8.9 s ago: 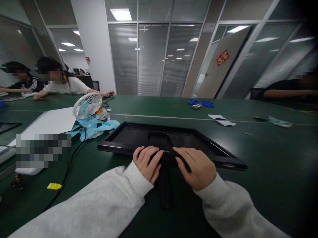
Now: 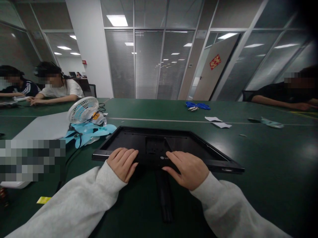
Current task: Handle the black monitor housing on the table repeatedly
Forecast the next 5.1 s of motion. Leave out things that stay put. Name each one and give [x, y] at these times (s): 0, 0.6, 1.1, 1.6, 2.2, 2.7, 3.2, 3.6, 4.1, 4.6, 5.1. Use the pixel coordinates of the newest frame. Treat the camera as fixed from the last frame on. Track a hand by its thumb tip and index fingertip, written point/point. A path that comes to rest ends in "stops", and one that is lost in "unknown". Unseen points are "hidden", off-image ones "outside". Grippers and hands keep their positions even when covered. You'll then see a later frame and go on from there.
right hand: [166, 167]/[166, 155] [165, 168]/[167, 155] [168, 165]/[172, 154] [169, 166]/[169, 154] [169, 168]/[167, 155] [173, 162]/[168, 152] [172, 163]/[167, 153] stops

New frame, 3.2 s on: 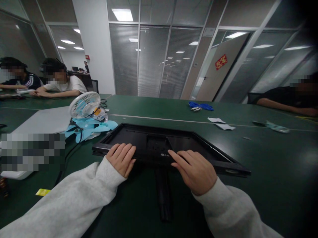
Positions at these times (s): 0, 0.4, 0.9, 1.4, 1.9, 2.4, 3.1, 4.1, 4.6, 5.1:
left hand: [133, 158]/[136, 147] [134, 159]/[135, 147] [134, 158]/[135, 148] [134, 158]/[136, 149] [135, 158]/[136, 149] [136, 160]/[140, 151] [135, 160]/[139, 151] [130, 119]/[128, 114] [143, 118]/[141, 113] [155, 128]/[151, 126]

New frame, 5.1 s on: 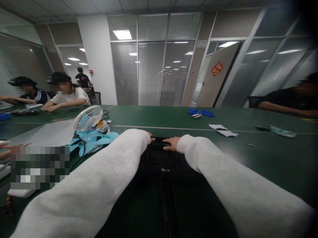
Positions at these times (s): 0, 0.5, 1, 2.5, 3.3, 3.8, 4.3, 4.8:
black LG monitor housing: [161, 156] [160, 163] [173, 157] [241, 150] [243, 151] [247, 152] [242, 152] [201, 151]
left hand: [155, 141]/[152, 138] [136, 161]/[139, 153] [132, 166]/[134, 151] unknown
right hand: [163, 149]/[163, 141] [168, 185]/[165, 169] [177, 169]/[176, 158] [252, 157]/[263, 161] [255, 159]/[262, 165] [241, 164]/[240, 154] [229, 162]/[226, 152] [195, 163]/[189, 152]

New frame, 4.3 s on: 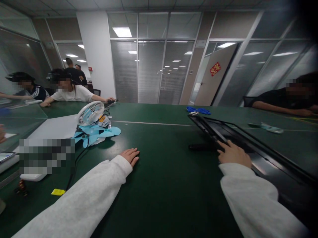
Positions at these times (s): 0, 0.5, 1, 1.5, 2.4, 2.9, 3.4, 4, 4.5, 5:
black LG monitor housing: [231, 140] [196, 139] [165, 141] [162, 143] stops
left hand: [137, 157]/[139, 152] [137, 157]/[139, 151] [138, 153]/[142, 141] [141, 157]/[142, 151] [141, 159]/[146, 146] [140, 160]/[146, 148] [141, 161]/[147, 150] stops
right hand: [220, 149]/[218, 141] [191, 149]/[186, 141] [178, 160]/[168, 151] [174, 163]/[166, 151] [173, 158]/[177, 149] [174, 158]/[177, 151] [174, 158]/[174, 150] [175, 158]/[172, 150] stops

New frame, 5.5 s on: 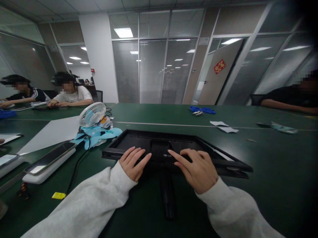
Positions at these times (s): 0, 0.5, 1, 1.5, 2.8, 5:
right hand: [178, 161]/[171, 151] [177, 161]/[171, 152] [176, 163]/[170, 153] [176, 167]/[170, 155] [172, 168]/[165, 157] [161, 134]/[164, 127]

